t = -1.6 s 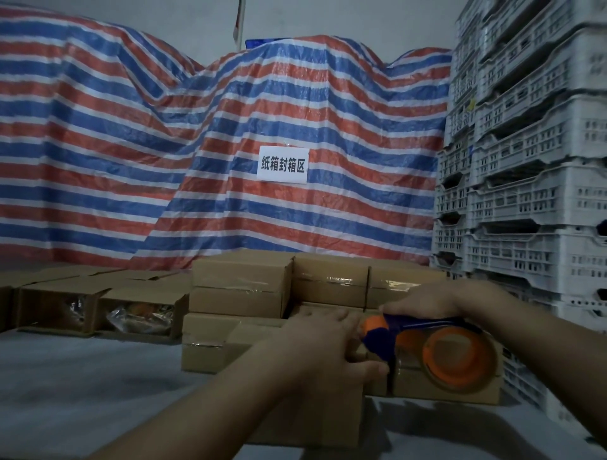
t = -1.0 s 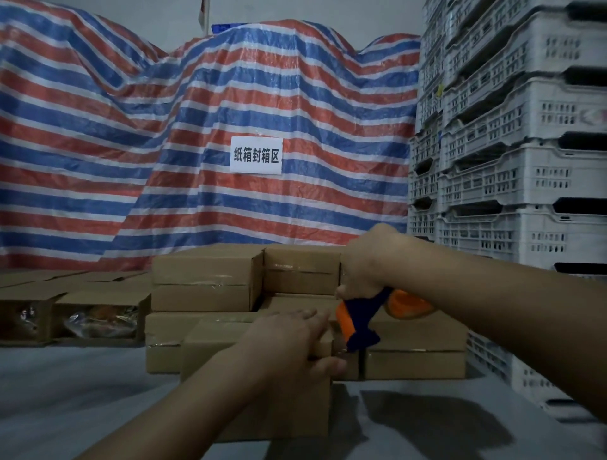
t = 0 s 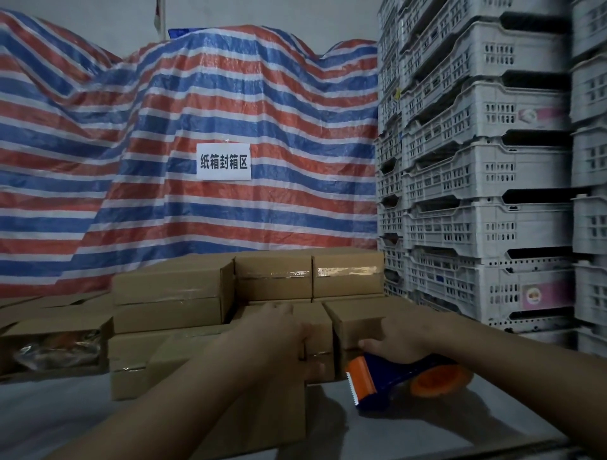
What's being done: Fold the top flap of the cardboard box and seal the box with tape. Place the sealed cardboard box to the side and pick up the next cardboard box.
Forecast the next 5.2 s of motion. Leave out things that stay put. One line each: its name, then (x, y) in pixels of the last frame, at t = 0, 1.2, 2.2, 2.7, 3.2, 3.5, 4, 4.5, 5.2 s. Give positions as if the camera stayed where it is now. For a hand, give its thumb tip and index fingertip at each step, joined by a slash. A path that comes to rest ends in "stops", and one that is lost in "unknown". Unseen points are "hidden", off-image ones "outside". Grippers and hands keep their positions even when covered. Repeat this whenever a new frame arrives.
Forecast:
orange and blue tape dispenser: (408, 377) (417, 341) (401, 382) stops
brown cardboard box: (230, 396) (227, 394) (239, 393) (239, 366) (296, 273) (290, 283) (285, 289) (282, 283) (282, 283)
left hand: (317, 365)/(309, 333) (241, 286)/(246, 291) (161, 352)/(166, 330) (170, 343)/(178, 330) (280, 296)/(243, 225) (272, 281)/(255, 259) (250, 273)/(238, 252) (109, 258)/(111, 293) outside
right hand: (355, 340)/(390, 350) (434, 302)/(415, 326) (294, 306)/(284, 313) (271, 360)/(298, 302) (315, 240)/(319, 247) (313, 251)/(314, 267) (310, 249)/(307, 270) (206, 215)/(207, 220) outside

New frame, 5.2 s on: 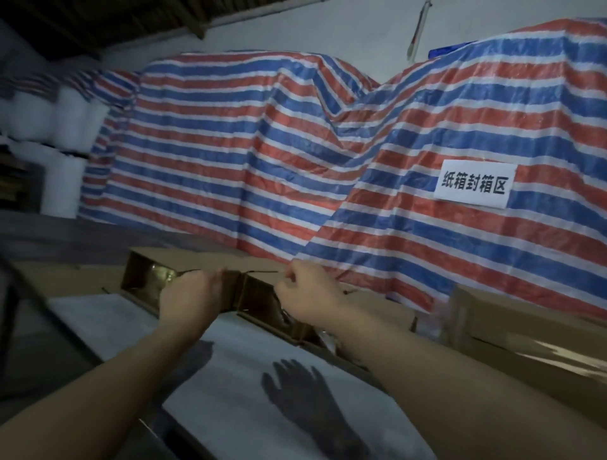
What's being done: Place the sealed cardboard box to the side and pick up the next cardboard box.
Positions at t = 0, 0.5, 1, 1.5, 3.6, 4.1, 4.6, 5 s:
brown cardboard box: (171, 278) (163, 273) (166, 275) (274, 331) outside outside outside outside
left hand: (220, 269)/(213, 289) (141, 276)/(142, 289) (151, 256)/(163, 284) (241, 190)/(233, 232) outside unknown
right hand: (278, 279)/(284, 286) (162, 280)/(183, 267) (197, 262)/(195, 271) (311, 262)/(310, 271) outside unknown

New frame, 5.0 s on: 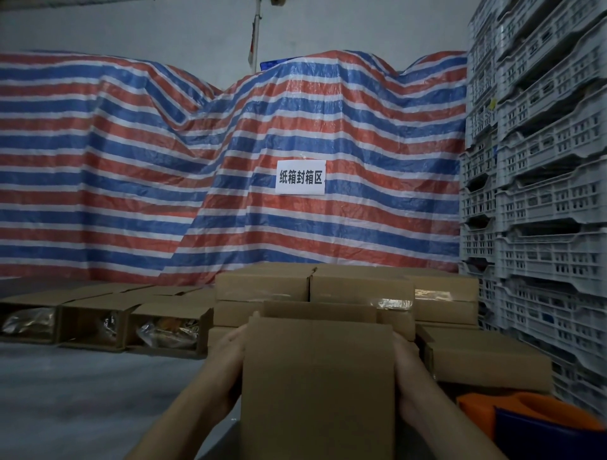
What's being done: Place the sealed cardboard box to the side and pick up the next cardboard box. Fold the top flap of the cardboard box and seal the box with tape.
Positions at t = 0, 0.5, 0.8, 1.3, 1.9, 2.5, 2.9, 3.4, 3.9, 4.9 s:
orange and blue tape dispenser: (531, 427) (531, 427) (531, 427) (531, 427) (531, 427) (531, 427) (527, 439) (506, 395) (352, 299) (366, 296)
brown cardboard box: (318, 387) (320, 397) (320, 400) (321, 404) (323, 406) (321, 410) (318, 409) (319, 409) (323, 411) (323, 411)
left hand: (264, 319)/(280, 341) (275, 325)/(287, 336) (272, 335)/(270, 350) (270, 336)/(256, 297) (270, 331)/(286, 335) (352, 353)/(350, 331) (352, 356)/(343, 330) (325, 307)/(336, 326) (276, 281)/(311, 313) (265, 309)/(270, 311)
right hand: (364, 332)/(351, 330) (367, 336)/(349, 334) (361, 328)/(354, 329) (363, 345)/(353, 319) (362, 342)/(348, 342) (382, 336)/(369, 329) (481, 394)/(519, 424) (485, 358)/(516, 395) (326, 241)/(335, 266) (329, 254)/(345, 278)

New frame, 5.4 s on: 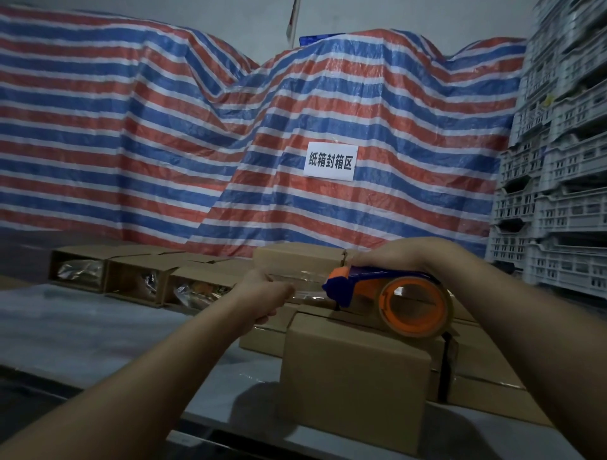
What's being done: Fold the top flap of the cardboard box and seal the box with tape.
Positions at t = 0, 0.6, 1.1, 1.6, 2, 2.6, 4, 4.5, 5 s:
orange and blue tape dispenser: (389, 299) (378, 300) (377, 301) (377, 300) (380, 299) (477, 336) (512, 373) (506, 361) (513, 386)
left hand: (293, 287)/(291, 294) (278, 308)/(282, 317) (297, 335)/(298, 349) (304, 289)/(298, 317) (311, 308)/(304, 330) (315, 308)/(309, 329) (463, 370)/(444, 344) (461, 372)/(447, 326) (459, 373)/(439, 343)
right hand: (344, 255)/(364, 275) (330, 265)/(354, 280) (328, 268)/(353, 280) (330, 265)/(353, 279) (335, 264)/(360, 280) (412, 287)/(434, 300) (447, 313)/(471, 338) (436, 322)/(468, 325) (456, 344)/(505, 355)

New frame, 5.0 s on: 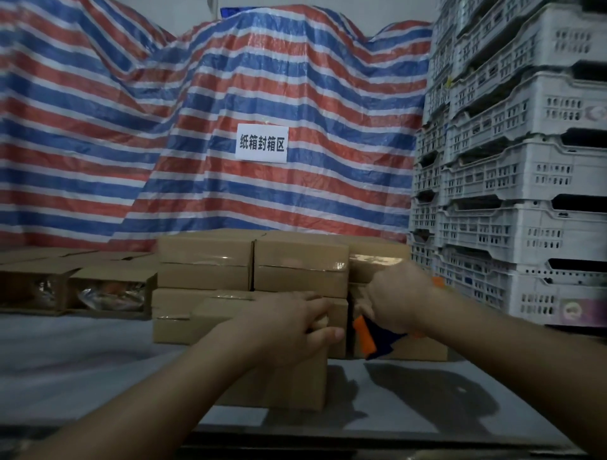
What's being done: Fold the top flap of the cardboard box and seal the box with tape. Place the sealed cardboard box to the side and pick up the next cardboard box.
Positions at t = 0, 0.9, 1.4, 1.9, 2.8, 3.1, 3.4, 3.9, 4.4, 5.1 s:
orange and blue tape dispenser: (391, 332) (409, 357) stops
brown cardboard box: (263, 360) (260, 354) (258, 351) (269, 333) (421, 248) (397, 273) stops
left hand: (342, 329)/(334, 306) (318, 263)/(322, 260) (216, 257)/(216, 246) (219, 281)/(225, 297) (409, 260)/(372, 206) (384, 262)/(362, 227) (386, 290)/(370, 237) (368, 275)/(358, 249) (360, 273)/(359, 262) (245, 232)/(249, 218)
right hand: (352, 304)/(389, 308) (322, 275)/(307, 282) (333, 288)/(328, 284) (293, 329)/(321, 283) (466, 224)/(447, 234) (437, 253)/(424, 260) (430, 260)/(418, 272) (442, 265)/(431, 280) (440, 247)/(437, 255) (295, 231)/(295, 232)

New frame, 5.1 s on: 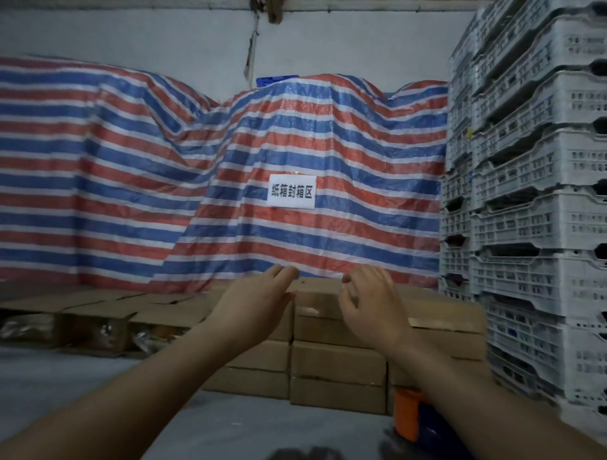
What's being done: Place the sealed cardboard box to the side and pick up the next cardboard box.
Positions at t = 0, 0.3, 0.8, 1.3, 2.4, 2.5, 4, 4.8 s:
brown cardboard box: (163, 330) (163, 330) (163, 330) (163, 330) (155, 341) (150, 332) (268, 383) (299, 386)
left hand: (297, 288)/(299, 275) (225, 308)/(215, 319) (146, 331)/(131, 354) (90, 305)/(79, 322) (120, 329)/(126, 314) (113, 317)/(119, 310) (233, 326)/(233, 330) (251, 305)/(272, 318)
right hand: (339, 286)/(339, 287) (275, 293)/(275, 297) (170, 324)/(175, 338) (107, 331)/(119, 343) (162, 334)/(163, 327) (156, 326)/(156, 318) (256, 318)/(276, 331) (334, 298)/(323, 306)

